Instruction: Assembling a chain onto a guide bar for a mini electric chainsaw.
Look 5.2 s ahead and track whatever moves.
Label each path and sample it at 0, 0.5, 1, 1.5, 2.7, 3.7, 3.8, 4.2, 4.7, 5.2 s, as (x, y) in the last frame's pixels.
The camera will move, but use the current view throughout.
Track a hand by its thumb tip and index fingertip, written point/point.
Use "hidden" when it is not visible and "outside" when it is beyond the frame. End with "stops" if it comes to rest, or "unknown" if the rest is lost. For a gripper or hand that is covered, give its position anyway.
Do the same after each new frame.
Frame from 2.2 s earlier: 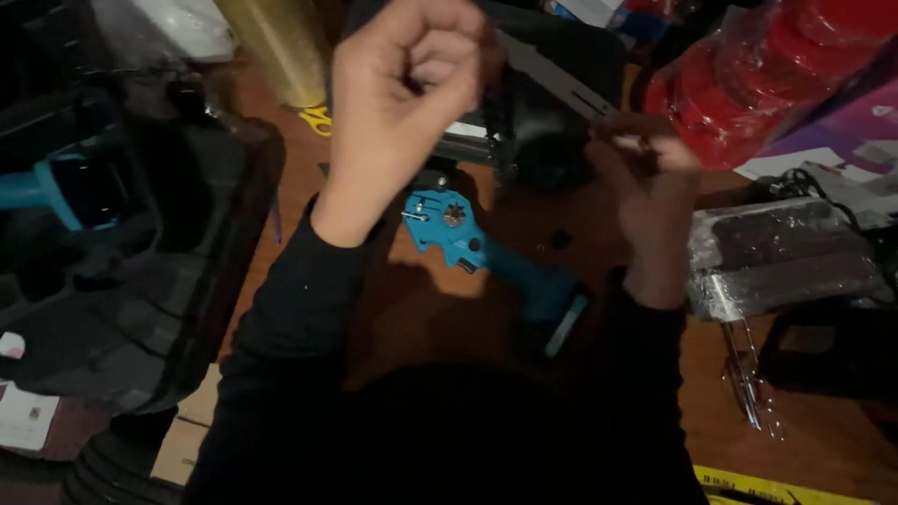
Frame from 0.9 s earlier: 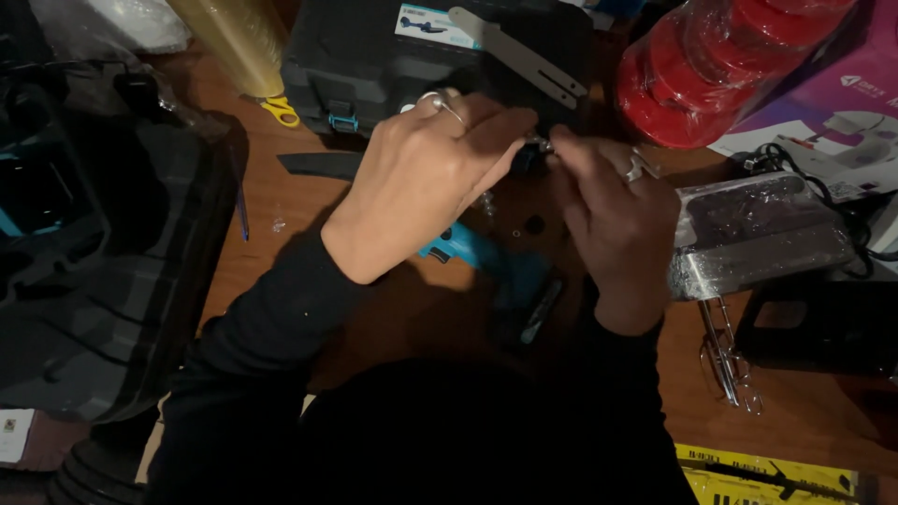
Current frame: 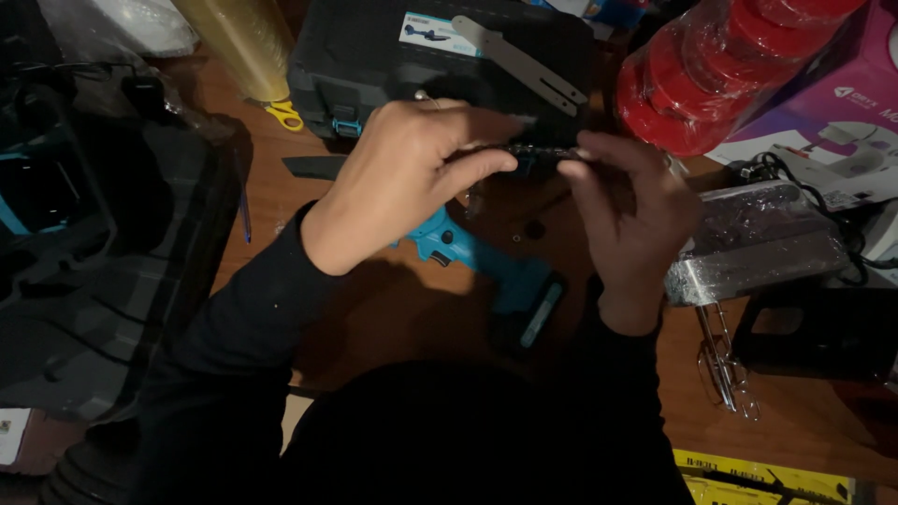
grey metal guide bar: (519, 63) (519, 63) (524, 63) (551, 72) (541, 94) (578, 88) (580, 93) (594, 102) (600, 88) (601, 79)
saw chain loop: (533, 151) (482, 151) (442, 134) (445, 104) (503, 88) (538, 108) (535, 114) (556, 109) (590, 54) (593, 50)
left hand: (509, 164)/(479, 158) (494, 126)/(495, 123) (471, 52)/(469, 31) (477, 7)/outside outside (569, 36)/outside (566, 54)/outside (593, 44)/(595, 16) (576, 71)/outside (555, 102)/outside
right hand: (568, 158)/(592, 134) (541, 175)/(541, 139) (537, 82)/(563, 48) (586, 116)/(591, 119) (540, 164)/(537, 151) (556, 155)/(560, 139) (551, 158)/(561, 143) (567, 157)/(592, 123) (569, 154)/(602, 100) (566, 153)/(599, 96)

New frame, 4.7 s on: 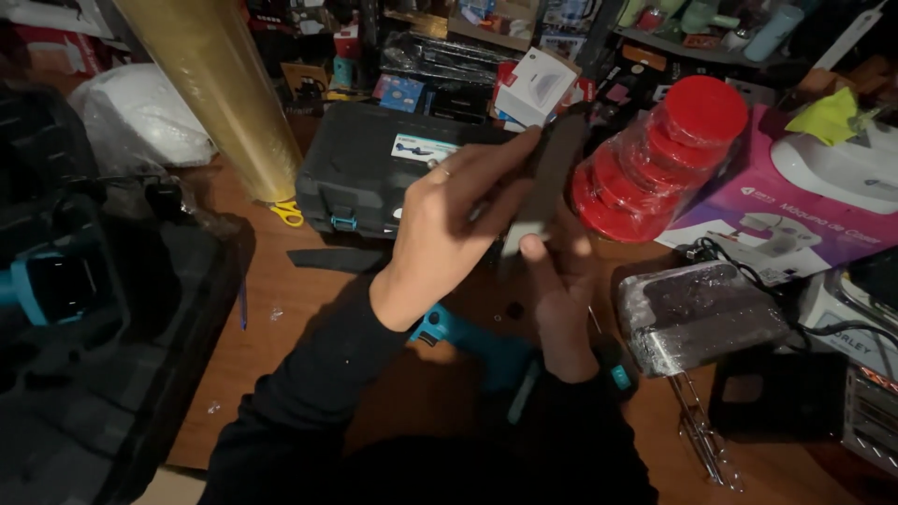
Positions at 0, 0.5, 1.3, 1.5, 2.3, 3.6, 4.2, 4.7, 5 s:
grey metal guide bar: (544, 194) (543, 187) (556, 179) (560, 176) (559, 178) (582, 182) (592, 178) (585, 182) (586, 183)
saw chain loop: (526, 175) (529, 172) (538, 175) (540, 172) (540, 175) (566, 177) (576, 172) (568, 178) (567, 181)
left hand: (519, 186)/(531, 129) (508, 206)/(533, 129) (515, 227)/(519, 185) (507, 227)/(509, 213) (503, 242)/(510, 213) (502, 264)/(512, 226) (500, 266)/(509, 240) (494, 278)/(509, 239) (491, 277)/(502, 239)
right hand: (529, 242)/(552, 201) (526, 241)/(549, 198) (540, 232)/(563, 197) (541, 232)/(559, 197) (542, 233)/(558, 199) (554, 228)/(573, 210) (562, 224)/(585, 208) (559, 221)/(575, 204) (559, 222)/(576, 206)

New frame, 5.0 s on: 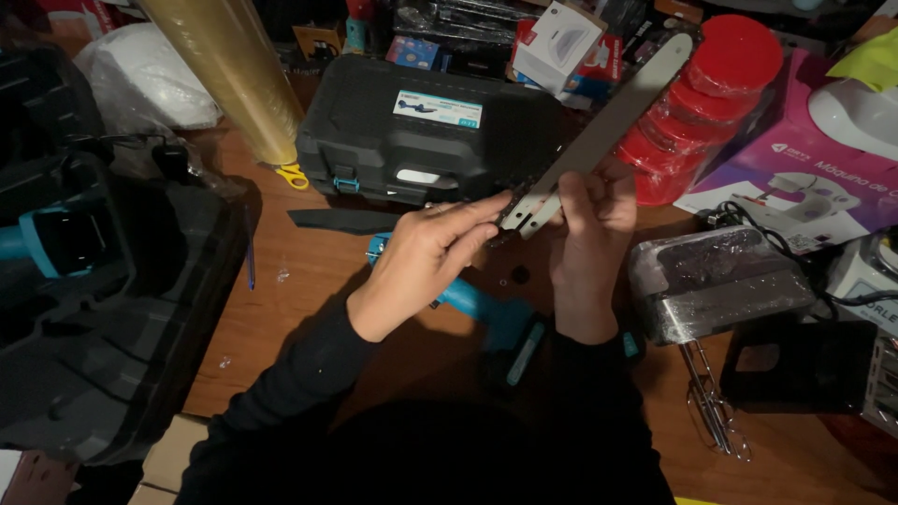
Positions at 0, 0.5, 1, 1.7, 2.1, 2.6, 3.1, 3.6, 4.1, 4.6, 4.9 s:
grey metal guide bar: (598, 136) (598, 135) (599, 133) (599, 134) (601, 130) (535, 142) (516, 147) (507, 143) (532, 179) (514, 174) (513, 173)
saw chain loop: (577, 132) (577, 130) (577, 129) (577, 130) (579, 126) (514, 135) (493, 145) (484, 140) (514, 168) (524, 176) (525, 176)
left hand: (493, 234)/(506, 194) (491, 234)/(510, 197) (491, 234)/(507, 199) (501, 248)/(510, 200) (493, 237)/(504, 202) (488, 230)/(483, 208) (475, 227)/(478, 209) (470, 227)/(473, 209) (480, 246)/(485, 231) (474, 246)/(480, 232) (473, 248)/(480, 233)
right hand: (568, 178)/(587, 161) (569, 176)/(589, 159) (567, 178)/(588, 163) (568, 174)/(592, 155) (562, 179)/(585, 161) (514, 203)/(536, 178) (558, 181)/(575, 129) (542, 196)/(542, 179) (563, 196)/(583, 153) (560, 199)/(565, 163) (569, 198)/(573, 158)

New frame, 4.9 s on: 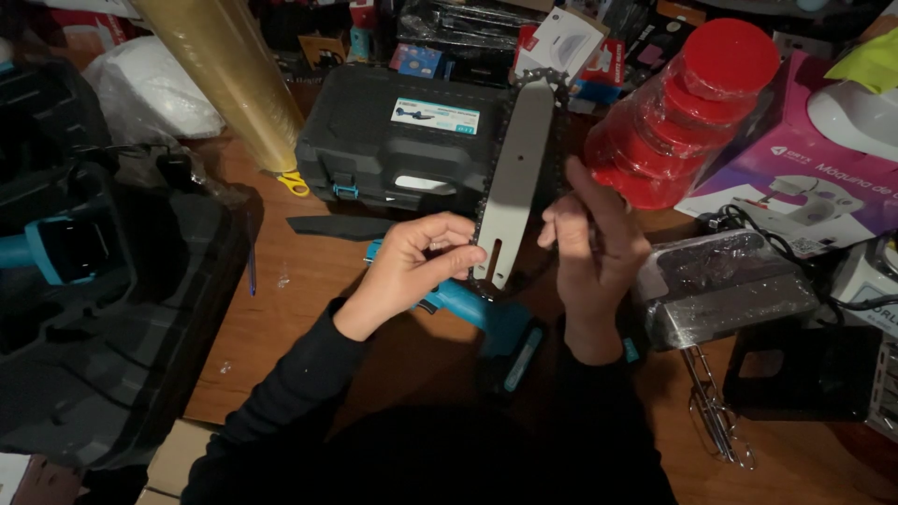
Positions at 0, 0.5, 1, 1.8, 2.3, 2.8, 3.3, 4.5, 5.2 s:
grey metal guide bar: (515, 180) (513, 186) (521, 187) (522, 182) (522, 171) (522, 174) (518, 151) (479, 79) (468, 62)
saw chain loop: (526, 182) (527, 189) (541, 190) (538, 188) (532, 178) (529, 180) (520, 158) (479, 93) (469, 80)
left hand: (476, 254)/(483, 239) (477, 256)/(482, 248) (483, 257)/(486, 247) (481, 254)/(485, 242) (482, 250)/(485, 239) (483, 253)/(487, 242) (484, 236)/(488, 223) (463, 179)/(461, 169) (456, 165)/(452, 151)
right hand: (570, 204)/(573, 165) (581, 203)/(577, 166) (605, 198)/(605, 169) (592, 208)/(590, 183) (561, 206)/(559, 178) (561, 209)/(559, 177) (544, 210)/(552, 173) (507, 206)/(501, 185) (506, 205)/(492, 187)

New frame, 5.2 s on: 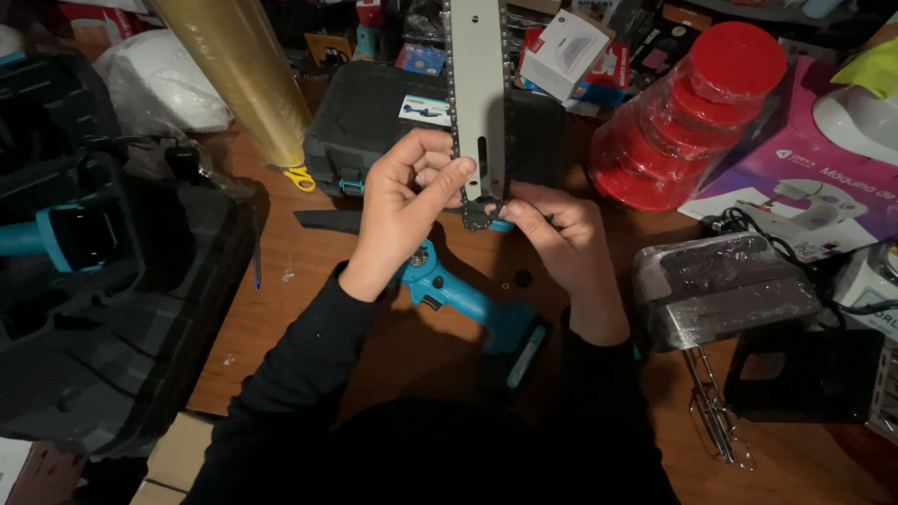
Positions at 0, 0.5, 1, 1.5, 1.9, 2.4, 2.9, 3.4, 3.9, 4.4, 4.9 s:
grey metal guide bar: (478, 63) (474, 88) (491, 164) (381, 249) (384, 251) (384, 252) (383, 255) (377, 259) (370, 260) (374, 258) (384, 246)
saw chain loop: (478, 81) (475, 104) (483, 176) (382, 254) (390, 252) (390, 254) (389, 257) (385, 261) (379, 261) (383, 260) (388, 261)
left hand: (464, 165)/(461, 151) (463, 191)/(460, 180) (442, 236)/(441, 207) (347, 222)/(345, 214) (342, 232)/(341, 225) (340, 234)/(340, 228) (339, 237)/(340, 235) (335, 241)/(333, 244) (328, 240)/(327, 244) (333, 239)/(333, 241) (338, 228)/(338, 222)
right hand: (512, 205)/(498, 188) (501, 209)/(492, 206) (488, 237)/(483, 237) (463, 287)/(456, 286) (468, 264)/(465, 262) (476, 262)/(480, 255) (479, 269)/(475, 258) (481, 277)/(477, 263) (477, 281)/(472, 264) (474, 284)/(474, 260) (487, 280)/(491, 267)

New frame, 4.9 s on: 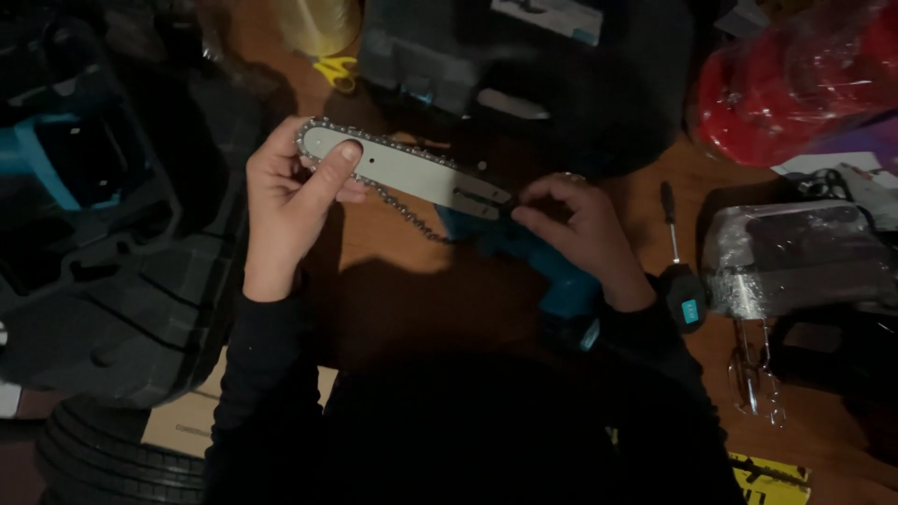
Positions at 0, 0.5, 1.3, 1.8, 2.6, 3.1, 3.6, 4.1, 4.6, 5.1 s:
grey metal guide bar: (407, 173) (494, 101) (552, 58) (547, 32) (552, 51) (553, 79) (527, 142) (608, 27) (600, 14) (600, 14)
saw chain loop: (407, 189) (474, 115) (545, 55) (548, 29) (552, 48) (549, 66) (546, 88) (610, 49) (594, 43) (639, 59)
left hand: (351, 145)/(347, 135) (430, 55)/(426, 44) (497, 23)/(490, 5) (529, 25)/(509, 12) outside/(485, 45) outside/(502, 29) (502, 18)/(509, 31) (563, 69)/(577, 39) (512, 47)/(532, 26) (541, 117)/(549, 83)
right hand: (518, 215)/(522, 201) (592, 180)/(591, 151) (647, 136)/(641, 127) (566, 130)/(595, 58) (581, 140)/(595, 82) (547, 176)/(581, 107) (585, 173)/(591, 145) (651, 89)/(655, 82) (654, 93)/(670, 82) (746, 76)/(767, 67)

